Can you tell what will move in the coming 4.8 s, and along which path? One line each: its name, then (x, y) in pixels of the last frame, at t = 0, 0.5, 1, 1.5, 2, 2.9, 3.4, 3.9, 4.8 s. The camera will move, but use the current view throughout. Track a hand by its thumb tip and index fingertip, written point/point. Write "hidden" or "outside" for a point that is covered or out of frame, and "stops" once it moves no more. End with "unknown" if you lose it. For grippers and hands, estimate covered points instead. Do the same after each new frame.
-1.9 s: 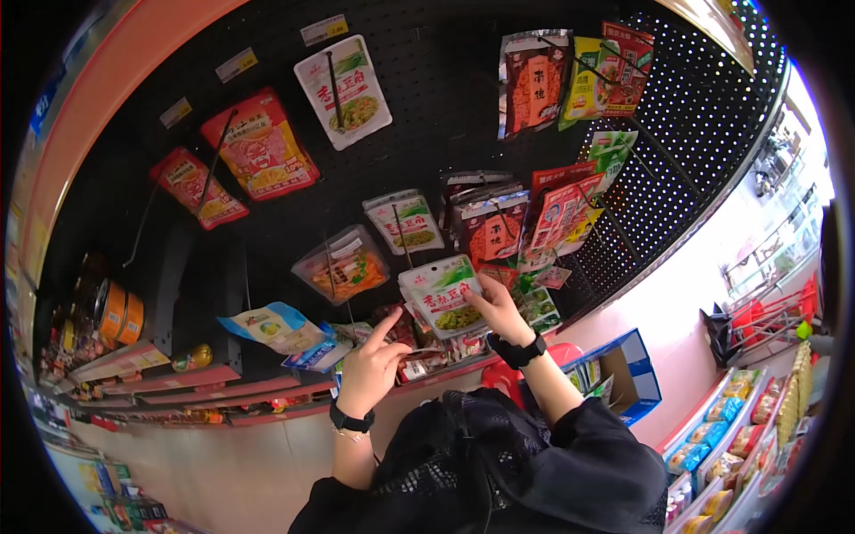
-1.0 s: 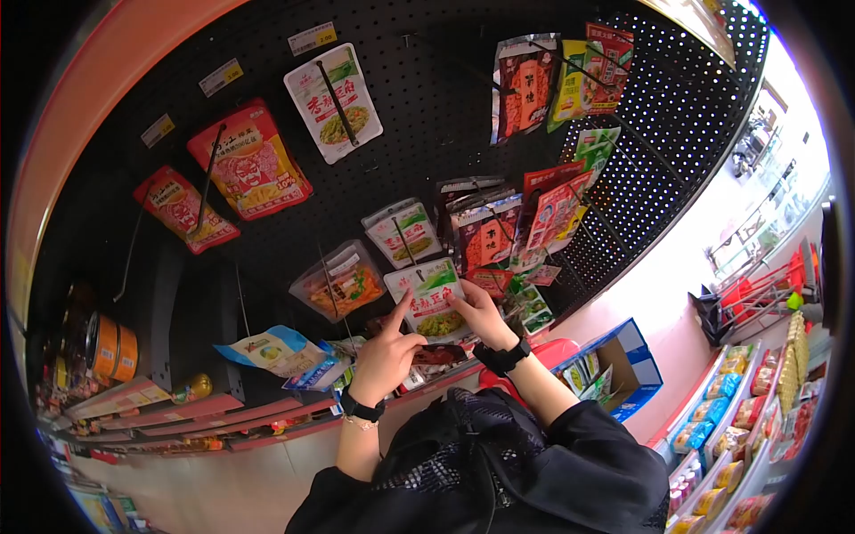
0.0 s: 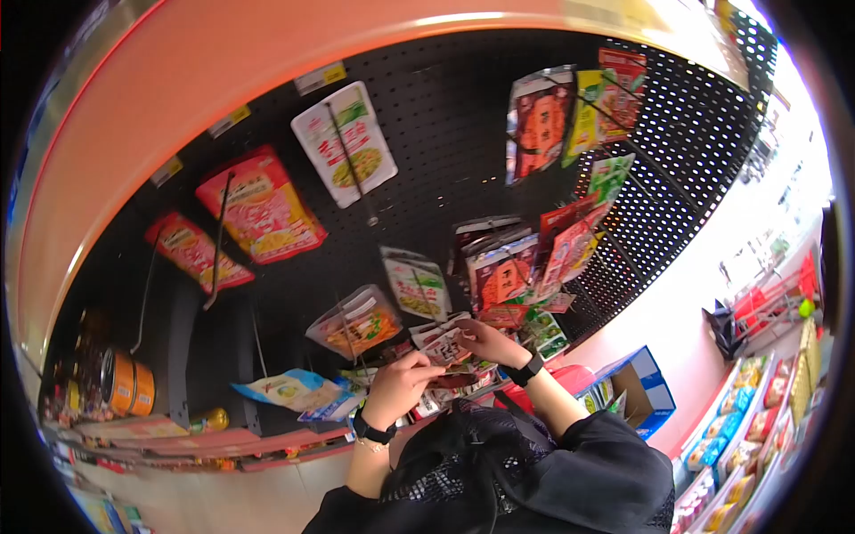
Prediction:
dark red and orange seasoning packets: (452, 380) (497, 387) (613, 289) (621, 193) (612, 184) (557, 142) stops
blue cardboard box: (627, 395) (627, 395) (627, 395) (627, 395) (627, 395) (627, 395) (627, 395) (613, 415) (630, 415)
left hand: (428, 376)/(442, 367) (488, 378)/(494, 372) (558, 347)/(562, 293) (576, 304)/(589, 249) (581, 296)/(594, 245) (538, 308)/(547, 276) (539, 353)/(553, 346) (528, 400)/(537, 402) (578, 424)/(582, 422)
right hand: (458, 337)/(455, 322) (499, 398)/(496, 374) (646, 278)/(639, 268) (660, 171)/(647, 163) (648, 155)/(636, 152) (586, 122)/(586, 122) (640, 298)/(638, 290) (579, 451)/(586, 449) (573, 460)/(585, 448)

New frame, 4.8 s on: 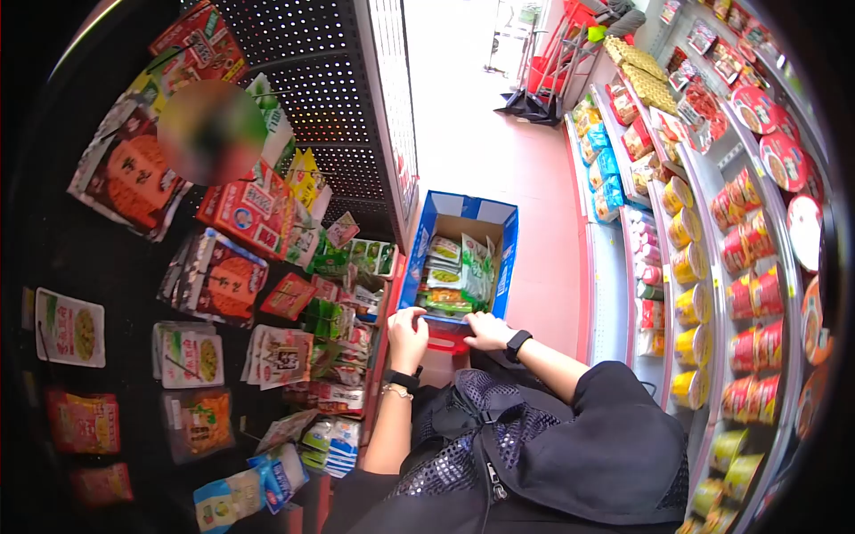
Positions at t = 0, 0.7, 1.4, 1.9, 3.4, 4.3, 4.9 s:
white and green sugar bags: (476, 267) (476, 267) (478, 278) (478, 274) (491, 213) (542, 238) (536, 244)
left hand: (420, 316)/(422, 310) (458, 298)/(454, 302) (460, 302)/(454, 308) (459, 303)/(453, 308) (509, 238)/(477, 221) (529, 266)/(512, 246) (528, 261)/(524, 250)
right hand: (467, 336)/(466, 317) (460, 242)/(454, 240) (467, 268)/(461, 264) (473, 281)/(472, 278) (519, 226)/(501, 222) (553, 203)/(552, 197) (542, 232)/(541, 230)

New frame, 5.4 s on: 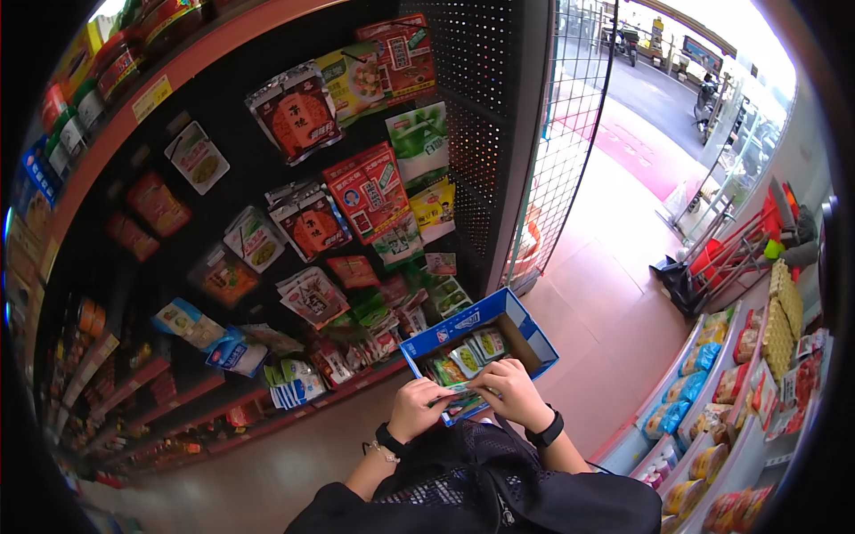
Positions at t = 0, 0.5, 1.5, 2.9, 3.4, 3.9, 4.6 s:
white and green sugar bags: (464, 395) (424, 411) (305, 416) (406, 274) (406, 254) stops
left hand: (452, 395)/(451, 390) (406, 407)/(404, 401) (285, 408)/(284, 404) (393, 263)/(392, 264) (397, 251)/(397, 253) (399, 254)/(399, 255) (391, 238)/(389, 241)
right hand: (480, 389)/(475, 384) (427, 399)/(429, 394) (295, 405)/(299, 400) (419, 261)/(423, 245) (402, 265)/(412, 240) (399, 266)/(413, 241) (394, 268)/(411, 246)

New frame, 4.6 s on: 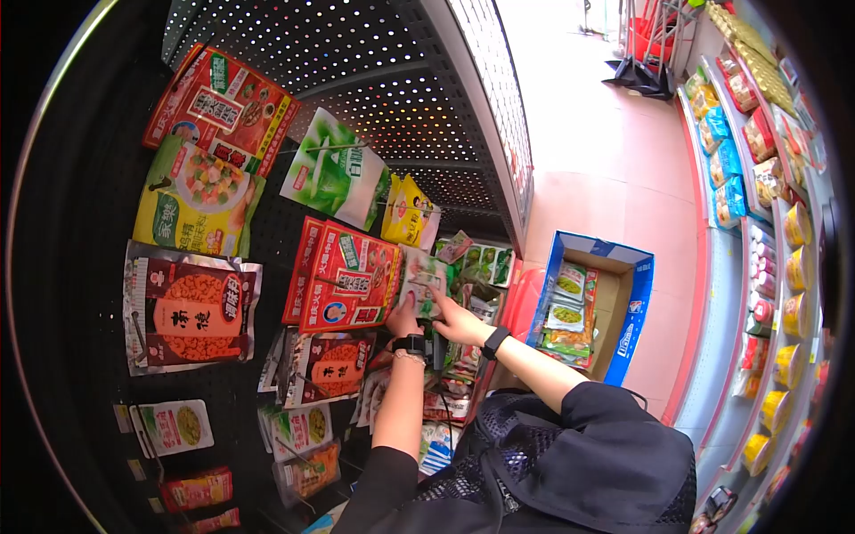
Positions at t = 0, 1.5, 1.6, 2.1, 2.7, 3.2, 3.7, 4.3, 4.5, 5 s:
left hand: (401, 288)/(399, 290) (522, 371)/(517, 352) (523, 386)/(517, 364) (523, 477)/(524, 473) (536, 486)/(539, 482) (566, 388)/(553, 383) (577, 360)/(576, 358) stops
right hand: (439, 319)/(432, 283) (620, 323)/(621, 320) (620, 321)/(620, 318) (616, 315)/(618, 314) (617, 319)/(621, 313) (614, 325)/(623, 304) (593, 301)/(586, 295) (565, 308)/(558, 267) (561, 301)/(552, 268) (572, 282)/(572, 279)

